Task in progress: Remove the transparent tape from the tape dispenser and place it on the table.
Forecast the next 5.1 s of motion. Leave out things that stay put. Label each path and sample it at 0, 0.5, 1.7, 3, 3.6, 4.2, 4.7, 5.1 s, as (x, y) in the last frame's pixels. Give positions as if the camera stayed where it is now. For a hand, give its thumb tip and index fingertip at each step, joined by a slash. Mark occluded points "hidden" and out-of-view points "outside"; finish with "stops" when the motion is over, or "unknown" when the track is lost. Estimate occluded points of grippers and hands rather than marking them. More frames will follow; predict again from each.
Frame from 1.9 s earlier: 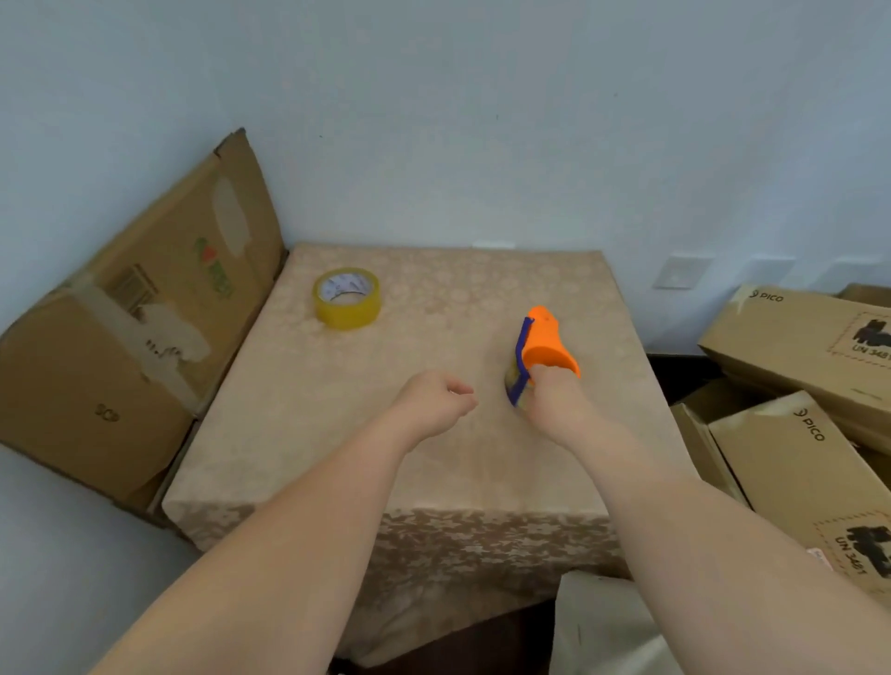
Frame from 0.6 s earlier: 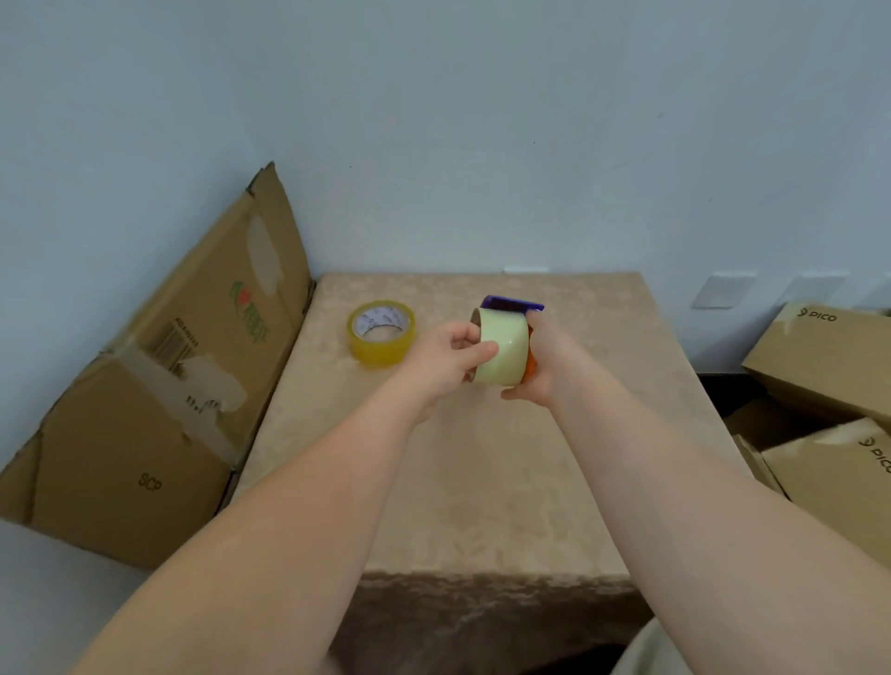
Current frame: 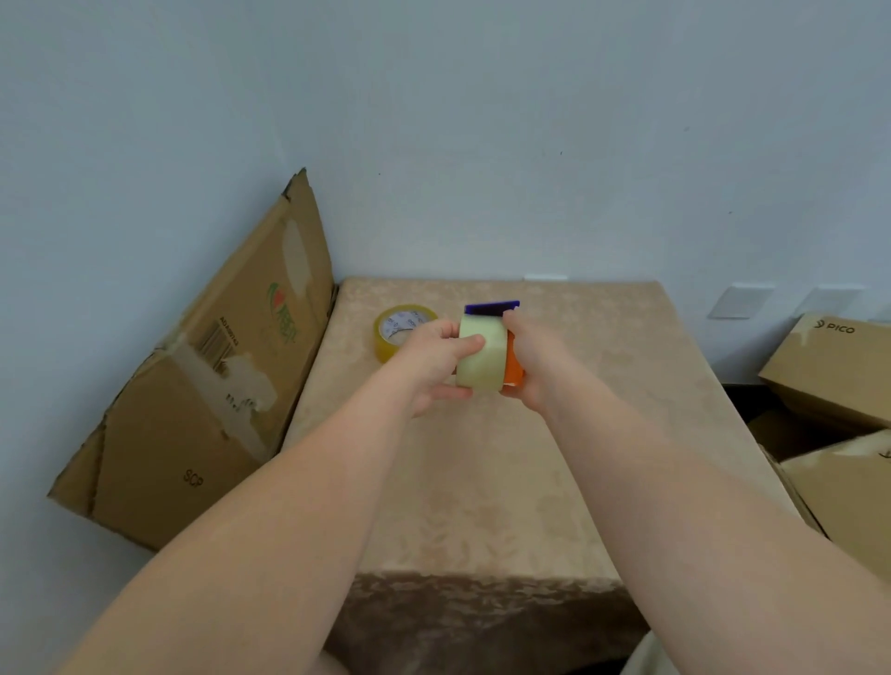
orange and blue tape dispenser: (510, 341) (474, 324) (593, 415) (585, 460) stops
pale transparent tape roll: (482, 352) (440, 325) (524, 432) (566, 407) (568, 411) (580, 404) (574, 409) (571, 381)
left hand: (483, 338)/(483, 337) (441, 313)/(441, 311) (506, 431)/(519, 409) (552, 422)/(550, 388) (532, 436)/(551, 414) (555, 435)/(565, 409) (580, 407)/(570, 390) (570, 354)/(571, 367)
right hand: (503, 320)/(490, 331) (459, 296)/(447, 304) (586, 472)/(591, 466) (538, 409)/(539, 383) (550, 375)/(547, 370) (570, 358)/(562, 368) (569, 356)/(558, 371) (579, 327)/(569, 359)

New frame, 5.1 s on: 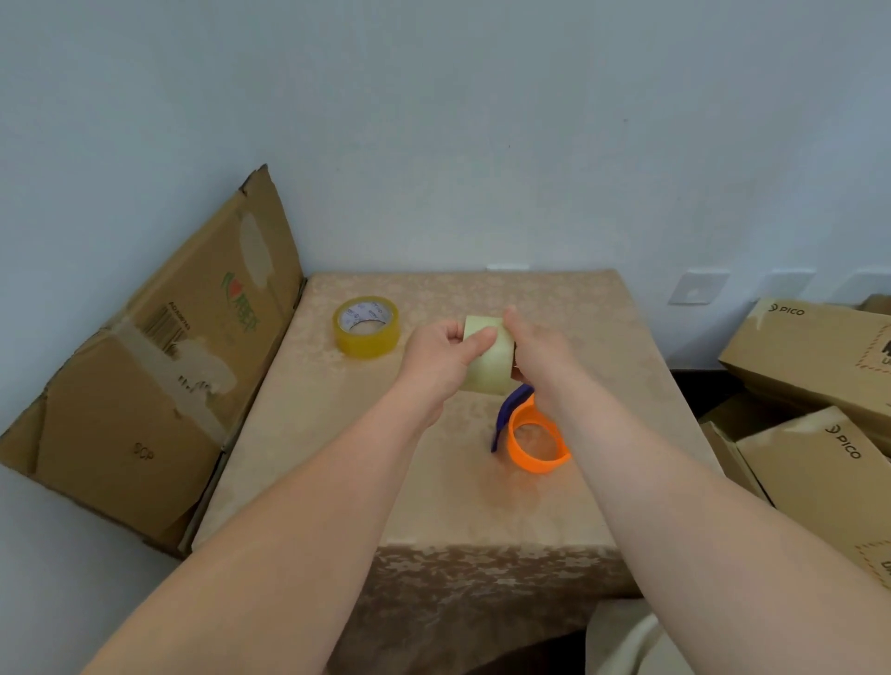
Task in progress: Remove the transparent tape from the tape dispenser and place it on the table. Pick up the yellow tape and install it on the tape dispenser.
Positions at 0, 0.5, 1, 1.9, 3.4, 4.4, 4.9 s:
orange and blue tape dispenser: (532, 427) (532, 427) (532, 427) (532, 427) (532, 427) (540, 394) (488, 350)
pale transparent tape roll: (489, 353) (526, 298) (590, 278) (590, 287) stops
yellow tape roll: (366, 326) (366, 326) (366, 326) (367, 319) (466, 382) (452, 413) (440, 412)
left hand: (493, 330)/(492, 341) (528, 297)/(532, 288) (524, 283)/(531, 291) (390, 335)/(386, 324) (464, 418)/(471, 394) (442, 395)/(447, 398) (422, 383)/(430, 388)
right hand: (504, 305)/(494, 335) (543, 275)/(533, 291) (591, 285)/(588, 286) (500, 323)/(491, 332) (484, 363)/(473, 374) (510, 435)/(538, 442) (485, 418)/(474, 371)

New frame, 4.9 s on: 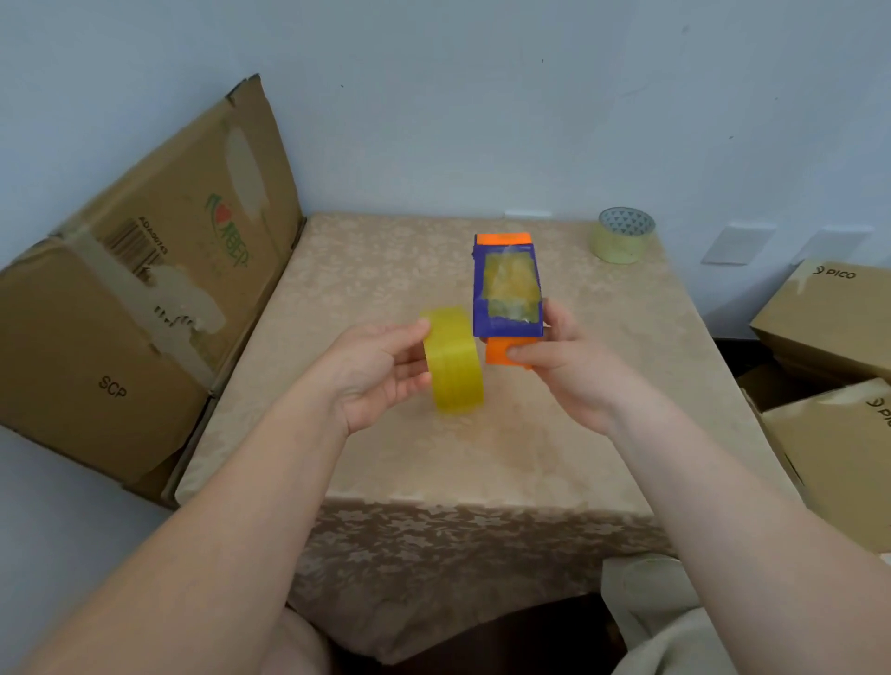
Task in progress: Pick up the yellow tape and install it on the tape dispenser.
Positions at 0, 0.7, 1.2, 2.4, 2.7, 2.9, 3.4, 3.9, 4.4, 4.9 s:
orange and blue tape dispenser: (508, 296) (438, 305) (459, 304) (496, 290) (478, 269) (461, 267) (497, 302) (499, 300) (500, 296) (468, 402)
yellow tape roll: (454, 359) (453, 370) (455, 355) (497, 324) (477, 315) (452, 309) (473, 337) (480, 337) (451, 341) (425, 358)
left hand: (435, 324)/(445, 329) (408, 318)/(438, 335) (446, 318)/(440, 319) (483, 364)/(468, 300) (455, 324)/(480, 331) (427, 313)/(447, 316) (473, 318)/(462, 286) (459, 317)/(448, 270) (435, 368)/(442, 301) (428, 370)/(449, 294)
right hand: (507, 366)/(494, 314) (467, 335)/(446, 327) (479, 301)/(436, 307) (535, 276)/(491, 274) (520, 276)/(476, 271) (485, 299)/(452, 281) (486, 338)/(470, 326) (498, 337)/(481, 327) (473, 376)/(458, 306) (461, 441)/(459, 394)

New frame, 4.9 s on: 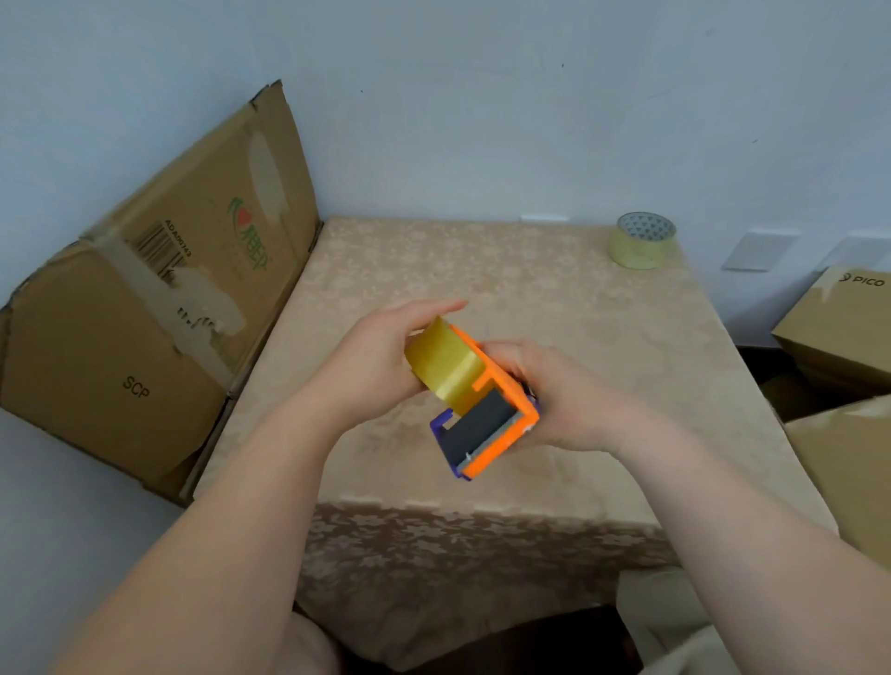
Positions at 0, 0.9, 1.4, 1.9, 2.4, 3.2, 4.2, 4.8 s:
orange and blue tape dispenser: (484, 408) (493, 404) (493, 404) (501, 404) (439, 401) (414, 315) (479, 383) (464, 355)
yellow tape roll: (445, 363) (458, 349) (458, 348) (464, 349) (445, 337) (459, 326) (442, 332) (452, 304)
left hand: (447, 375)/(468, 299) (460, 355)/(446, 311) (462, 355)/(456, 292) (481, 360)/(459, 300) (469, 364)/(473, 322) (498, 367)/(478, 338) (439, 292)/(463, 297) (438, 356)/(468, 340)
right hand: (479, 448)/(478, 400) (499, 373)/(488, 375) (499, 376)/(488, 375) (500, 372)/(487, 367) (529, 322)/(506, 298) (514, 322)/(501, 285) (487, 424)/(472, 357) (478, 398)/(469, 352)

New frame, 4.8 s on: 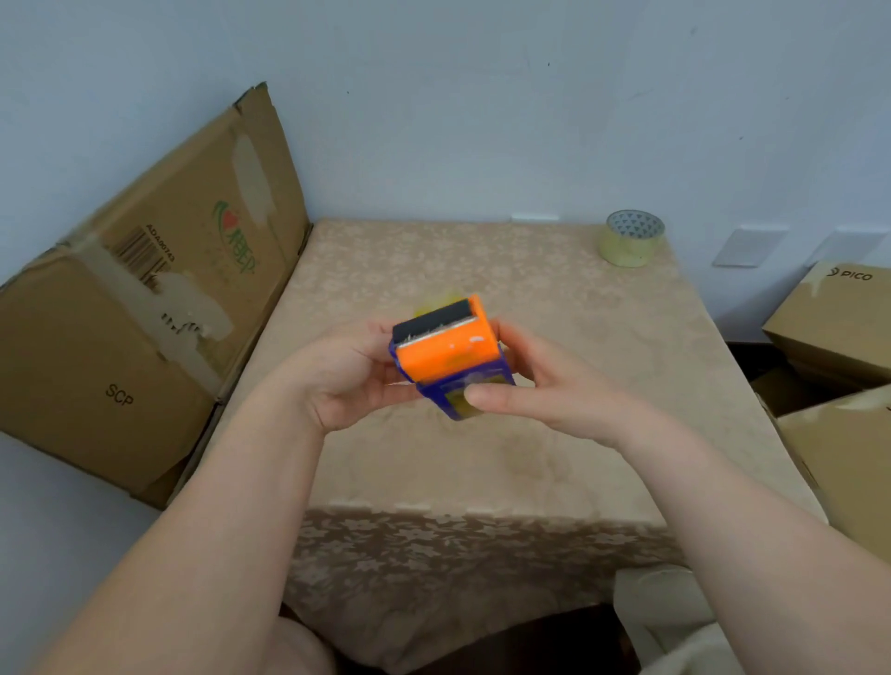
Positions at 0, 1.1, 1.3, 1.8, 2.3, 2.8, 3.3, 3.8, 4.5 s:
orange and blue tape dispenser: (451, 356) (455, 384) (474, 351) (493, 335) (503, 327) (471, 337) (451, 350) stops
yellow tape roll: (439, 305) (445, 333) (474, 301) (494, 287) (496, 275) (472, 287) (477, 397) stops
left hand: (426, 357)/(455, 341) (427, 314)/(425, 316) (437, 308)/(432, 314) (411, 281)/(409, 286) (440, 293)/(430, 299) (408, 285)/(400, 294) (373, 305)/(364, 301) (382, 302)/(366, 303) (343, 301)/(346, 309)
right hand: (466, 400)/(457, 353) (479, 427)/(492, 389) (494, 392)/(498, 367) (479, 367)/(482, 356) (467, 356)/(456, 344) (465, 393)/(462, 354) (469, 352)/(468, 357) (468, 338)/(482, 363) (457, 332)/(486, 364)

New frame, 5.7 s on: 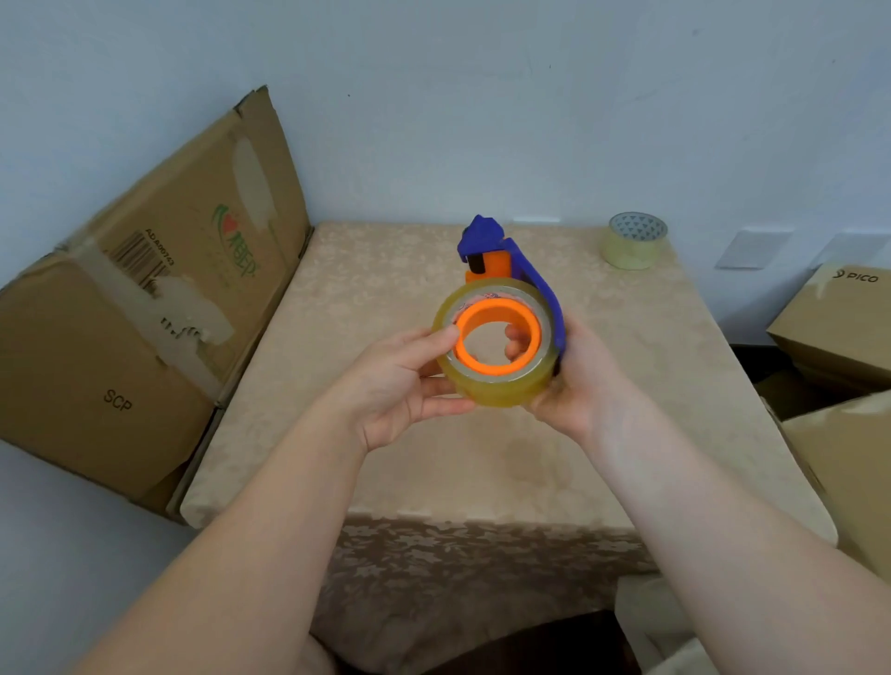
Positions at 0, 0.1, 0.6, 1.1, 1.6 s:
yellow tape roll: (497, 342) (487, 348) (503, 331) stops
left hand: (461, 328)/(476, 334) (456, 334)/(468, 341) (457, 329)/(448, 323) (450, 324)/(449, 327) (460, 334)/(460, 337)
right hand: (531, 301)/(512, 316) (529, 292)/(494, 317) (515, 336)/(524, 331) (524, 325)/(530, 321) (522, 329)/(531, 331)

